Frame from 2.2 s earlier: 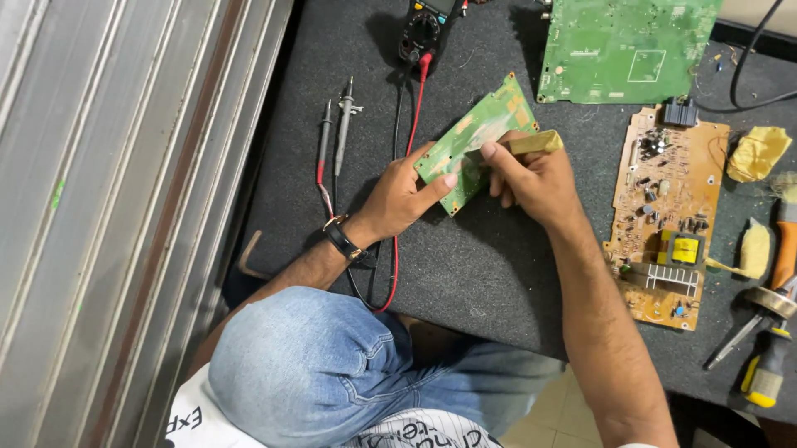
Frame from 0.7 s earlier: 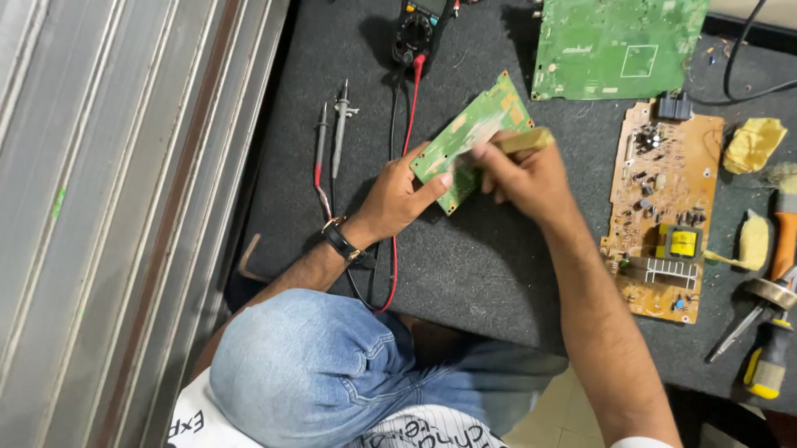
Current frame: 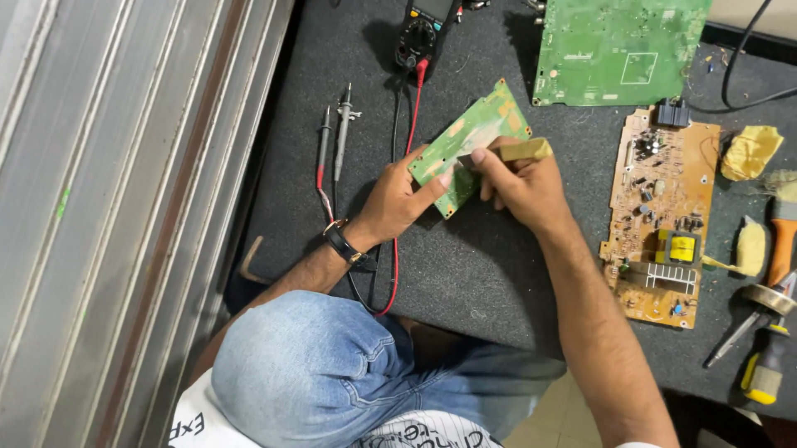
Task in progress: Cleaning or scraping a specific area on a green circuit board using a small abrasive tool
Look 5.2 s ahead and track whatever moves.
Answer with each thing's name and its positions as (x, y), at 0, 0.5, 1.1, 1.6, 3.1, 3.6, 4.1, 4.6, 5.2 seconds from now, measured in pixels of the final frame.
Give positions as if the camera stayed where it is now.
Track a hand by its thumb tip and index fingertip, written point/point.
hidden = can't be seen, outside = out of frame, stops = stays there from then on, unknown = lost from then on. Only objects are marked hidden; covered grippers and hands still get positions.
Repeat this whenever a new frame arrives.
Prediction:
scraper blade with yellow taped handle: (508, 153) (521, 144) (517, 147) (503, 152) (510, 149) (492, 162) (500, 157) (514, 147) (513, 148)
right hand: (473, 155)/(478, 175) (484, 148)/(489, 168) (481, 149)/(484, 169) (466, 160)/(470, 179) (476, 155)/(479, 173) (458, 169)/(462, 185) (463, 164)/(465, 180) (477, 153)/(480, 170) (477, 151)/(478, 168)

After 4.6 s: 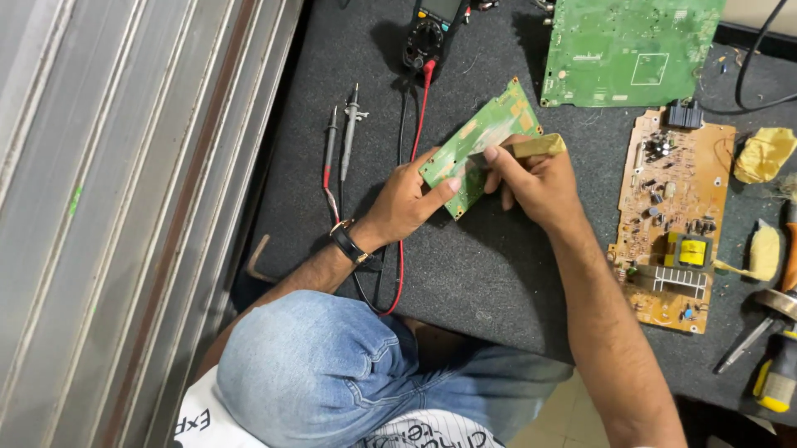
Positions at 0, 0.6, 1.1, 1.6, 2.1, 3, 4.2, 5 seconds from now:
small green circuit board: (482, 147) (481, 146) (480, 146) (481, 144) (480, 146) (480, 150) (486, 111) (472, 98)
scraper blade with yellow taped handle: (523, 148) (522, 148) (512, 156) (497, 164) (519, 152) (545, 141) (605, 128) (593, 120)
left hand: (458, 182)/(461, 167) (458, 181)/(460, 170) (458, 182)/(461, 161) (456, 182)/(460, 160) (457, 183)/(460, 167) (457, 185)/(464, 166) (442, 165)/(453, 139) (429, 152)/(437, 140)
right hand: (485, 153)/(488, 170) (485, 152)/(486, 169) (474, 161)/(478, 176) (463, 171)/(465, 185) (482, 156)/(485, 173) (508, 136)/(508, 151) (580, 111)/(590, 65) (570, 105)/(549, 99)

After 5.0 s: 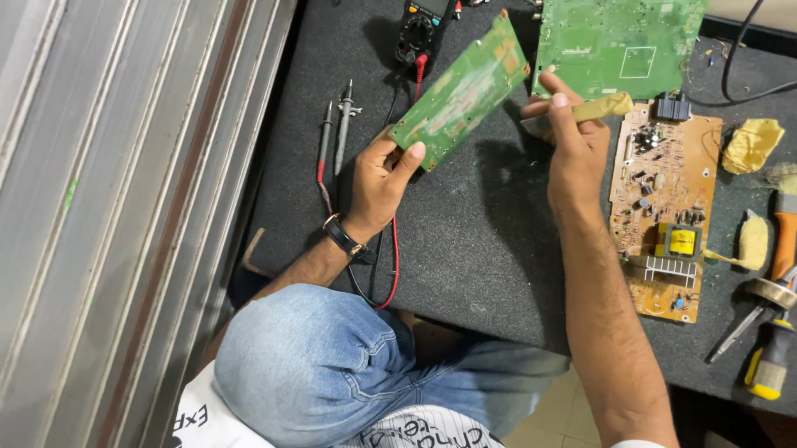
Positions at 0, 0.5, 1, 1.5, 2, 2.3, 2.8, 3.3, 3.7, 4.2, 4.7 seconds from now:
small green circuit board: (461, 92) (487, 111) (456, 190) (467, 125) (456, 132) (458, 139) (449, 114) (471, 131) (463, 128) (442, 132) (440, 147)
scraper blade with yellow taped handle: (580, 112) (545, 125) (491, 151) (645, 97) (562, 118) (540, 132) (528, 124) (546, 142) (540, 147) (523, 119) (504, 162)
left hand: (420, 146)/(428, 134) (443, 181)/(443, 159) (370, 156)/(432, 163) (419, 153)/(429, 133) (421, 151)/(429, 129) (424, 142)/(420, 172) (431, 157)/(434, 158) (433, 174)/(437, 188) (433, 161)/(448, 161) (424, 155)/(418, 107) (426, 162)/(426, 110)
right hand: (556, 97)/(537, 92) (518, 118)/(488, 130) (468, 164)/(470, 196) (652, 94)/(597, 74) (532, 115)/(534, 87) (520, 127)/(512, 110) (500, 138)/(516, 87) (535, 120)/(557, 73) (527, 123)/(543, 83) (526, 123)/(525, 88) (495, 140)/(503, 119)

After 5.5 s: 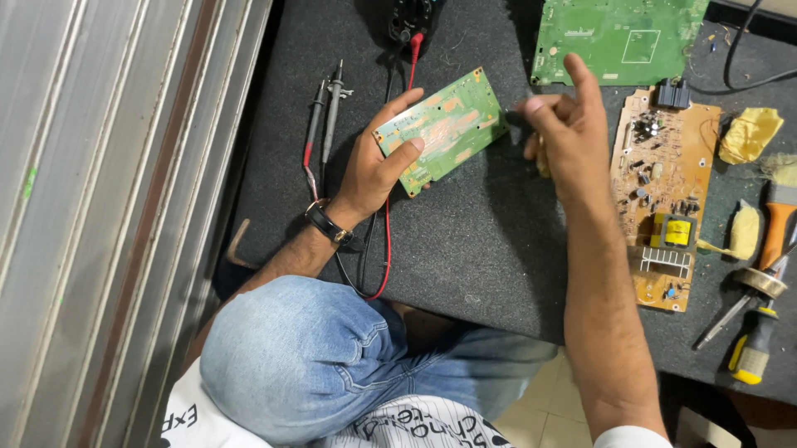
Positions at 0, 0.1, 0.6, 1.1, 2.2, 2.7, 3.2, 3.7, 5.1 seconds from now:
scraper blade with yellow taped handle: (538, 137) (537, 138) (533, 139) (540, 145) (498, 129) (494, 125) (489, 126) stops
right hand: (535, 103)/(576, 56) (523, 116)/(569, 59) (534, 108)/(539, 91) (536, 126)/(561, 77) (500, 126)/(503, 120) (493, 127)/(507, 128) stops

